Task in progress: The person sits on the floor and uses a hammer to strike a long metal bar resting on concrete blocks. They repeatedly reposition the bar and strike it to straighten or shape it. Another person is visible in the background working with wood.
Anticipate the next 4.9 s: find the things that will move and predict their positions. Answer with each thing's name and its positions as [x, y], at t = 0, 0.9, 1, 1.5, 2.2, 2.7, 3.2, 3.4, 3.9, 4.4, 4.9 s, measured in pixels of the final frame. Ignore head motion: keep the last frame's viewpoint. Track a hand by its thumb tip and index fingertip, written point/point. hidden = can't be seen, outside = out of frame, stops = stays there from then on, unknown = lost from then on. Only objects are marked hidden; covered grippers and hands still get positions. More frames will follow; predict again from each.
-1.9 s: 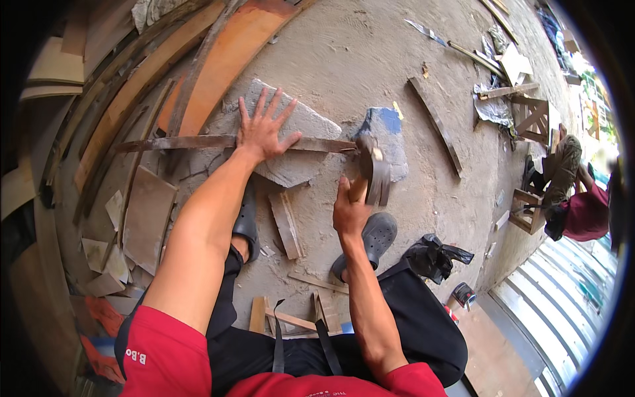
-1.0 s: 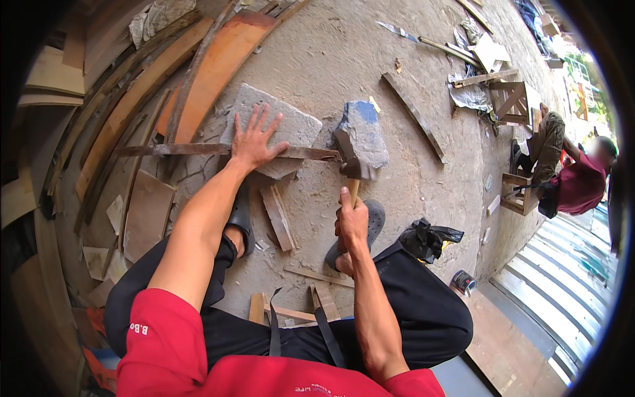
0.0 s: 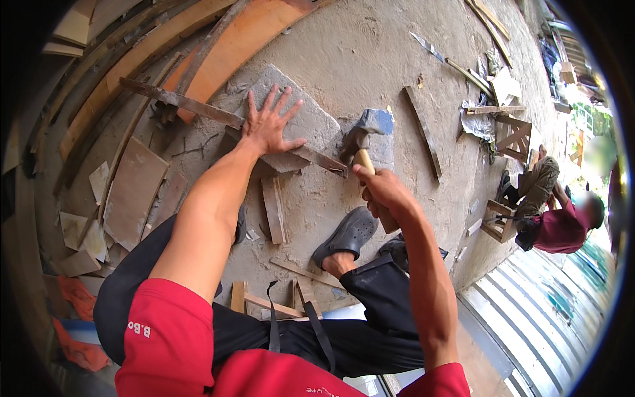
claw hammer with wooden handle: [366, 164] [359, 175] [346, 205] [353, 188] [345, 201] [361, 177] [353, 191] [367, 180] [368, 196] [361, 198] [372, 193]
right hand: [356, 167]/[365, 187] [348, 178]/[354, 200] [340, 213]/[353, 230] [343, 194]/[353, 211] [338, 206]/[350, 226] [346, 184]/[352, 205] [347, 196]/[359, 216] [357, 187]/[363, 212] [362, 200]/[369, 225] [358, 206]/[377, 218] [368, 201]/[387, 211]

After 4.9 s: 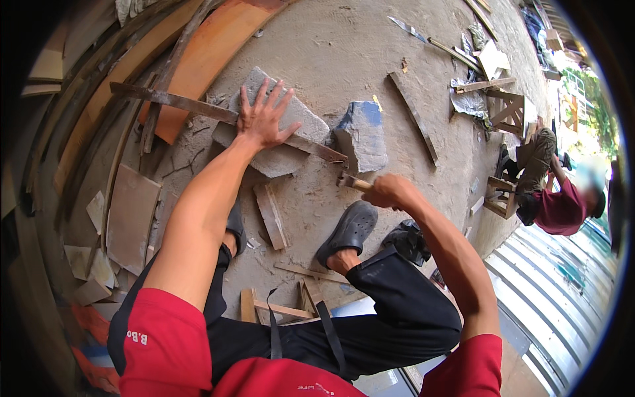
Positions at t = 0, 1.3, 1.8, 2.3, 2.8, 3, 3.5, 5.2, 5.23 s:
claw hammer with wooden handle: [362, 186] [425, 218] [423, 221] [398, 204] [358, 182] [338, 183] [313, 168] [309, 174] [311, 175]
long dark rusty-brown bar: [230, 117] [235, 121] [240, 125] [183, 118] [135, 88] [157, 83] [223, 73] [230, 40] [222, 39]
left hand: [299, 123]/[292, 90] [315, 146]/[312, 142] [279, 121]/[241, 99] [169, 95]/[163, 112] [98, 67]/[141, 73] [154, 62]/[189, 79] [268, 26]/[252, 93] outside/[256, 28] outside/[241, 27]
right hand: [360, 195]/[381, 202] [417, 224]/[414, 248] [414, 229]/[413, 253] [390, 216]/[397, 239] [347, 191]/[357, 215] [323, 195]/[330, 204] [303, 185]/[313, 182] [304, 189]/[307, 182] [305, 190]/[307, 183]

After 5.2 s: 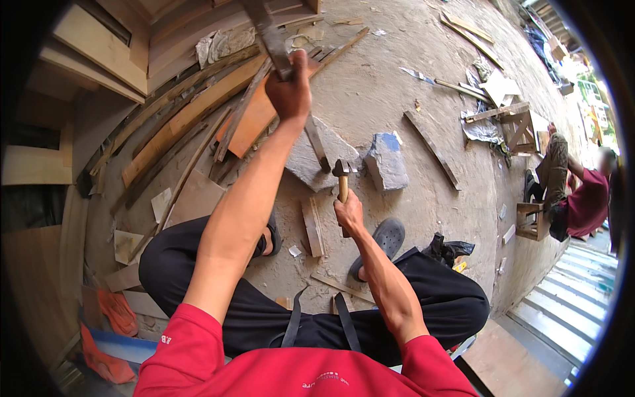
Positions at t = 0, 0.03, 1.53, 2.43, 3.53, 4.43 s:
claw hammer with wooden handle: [343, 190] [345, 190] [377, 206] [382, 204] [382, 198] [373, 197]
long dark rusty-brown bar: [288, 77] [284, 77] [281, 173] [285, 169] [287, 178] [283, 176]
left hand: [301, 50]/[299, 73] [294, 49]/[292, 73] [262, 162]/[237, 157] [332, 172]/[336, 155] [334, 179]/[336, 160] [328, 177]/[336, 166]
right hand: [339, 201]/[342, 197] [340, 201]/[342, 198] [365, 205]/[364, 214] [372, 204]/[371, 212] [371, 196]/[372, 204] [362, 199]/[365, 205]

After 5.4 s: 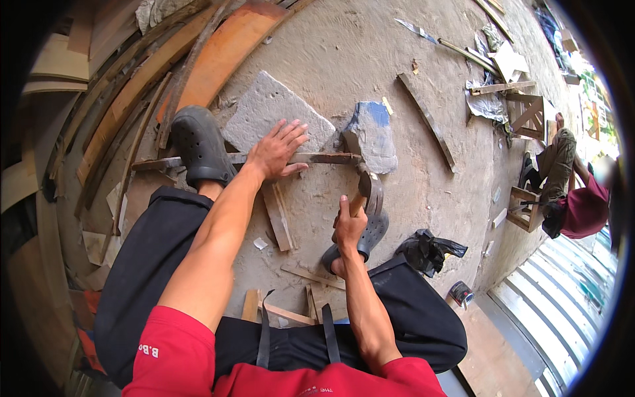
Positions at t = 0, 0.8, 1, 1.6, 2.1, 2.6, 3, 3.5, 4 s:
claw hammer with wooden handle: [360, 200] [367, 206] [373, 168] [372, 210] [378, 190] [355, 193] [351, 192] [362, 192] [408, 176]
right hand: [342, 197]/[341, 209] [376, 192]/[379, 194] [382, 176]/[384, 177] [379, 195]/[391, 199] [394, 180]/[398, 185] [352, 206]/[372, 203] [347, 201]/[367, 200] [362, 204]/[380, 194] [392, 178]/[397, 188]

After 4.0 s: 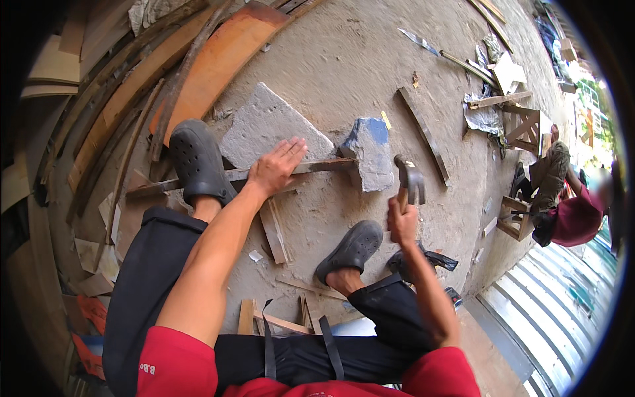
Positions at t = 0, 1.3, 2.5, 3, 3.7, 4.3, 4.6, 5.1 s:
claw hammer with wooden handle: [404, 196] [342, 208] [406, 274] [501, 281] [519, 326] [515, 325] [518, 326] [508, 361]
long dark rusty-brown bar: [241, 174] [240, 175] [249, 161] [276, 259] [186, 364] [233, 358] [239, 366] [246, 389]
left hand: [301, 175]/[304, 147] [293, 176]/[305, 148] [286, 159]/[284, 148] [355, 223]/[388, 204] [292, 323]/[383, 375] [335, 332]/[414, 358] [333, 350]/[410, 375] [331, 354]/[414, 378]
right hand: [389, 197]/[392, 206] [325, 190]/[320, 203] [389, 274]/[386, 278] [488, 299]/[489, 255] [491, 357]/[493, 298] [513, 338]/[511, 289] [520, 325]/[515, 306] [490, 377]/[501, 339]

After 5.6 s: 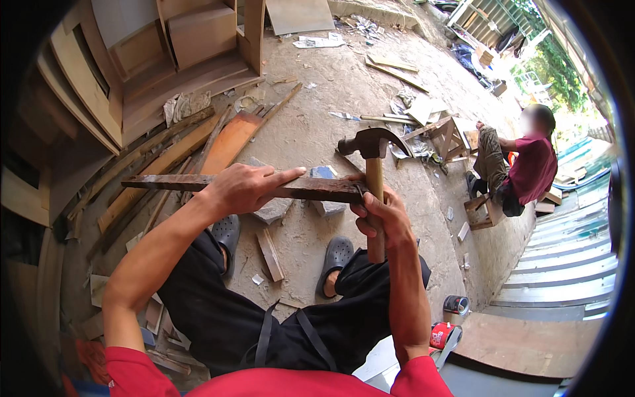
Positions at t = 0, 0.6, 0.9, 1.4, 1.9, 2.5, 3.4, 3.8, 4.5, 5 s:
claw hammer with wooden handle: [375, 179] [382, 171] [371, 165] [354, 164] [337, 180] [362, 225] [328, 271] [329, 269] [325, 253] [315, 259]
long dark rusty-brown bar: [241, 185] [231, 161] [234, 154] [213, 149] [207, 163] [249, 245] [245, 244] [248, 239] [245, 241] [245, 244]
left hand: [281, 195]/[305, 169] [273, 159]/[258, 151] [271, 153]/[261, 144] [257, 140]/[245, 137] [261, 162]/[255, 157] [284, 248]/[296, 236] [269, 254]/[265, 243] [272, 246]/[271, 230] [282, 238]/[255, 234] [284, 240]/[258, 235]
right hand: [367, 193]/[351, 179] [381, 168]/[363, 182] [358, 161]/[354, 180] [337, 163]/[343, 185] [321, 179]/[328, 195] [351, 223]/[355, 237] [319, 267]/[319, 279] [321, 265]/[320, 276] [316, 247]/[315, 259] [308, 256]/[307, 265]

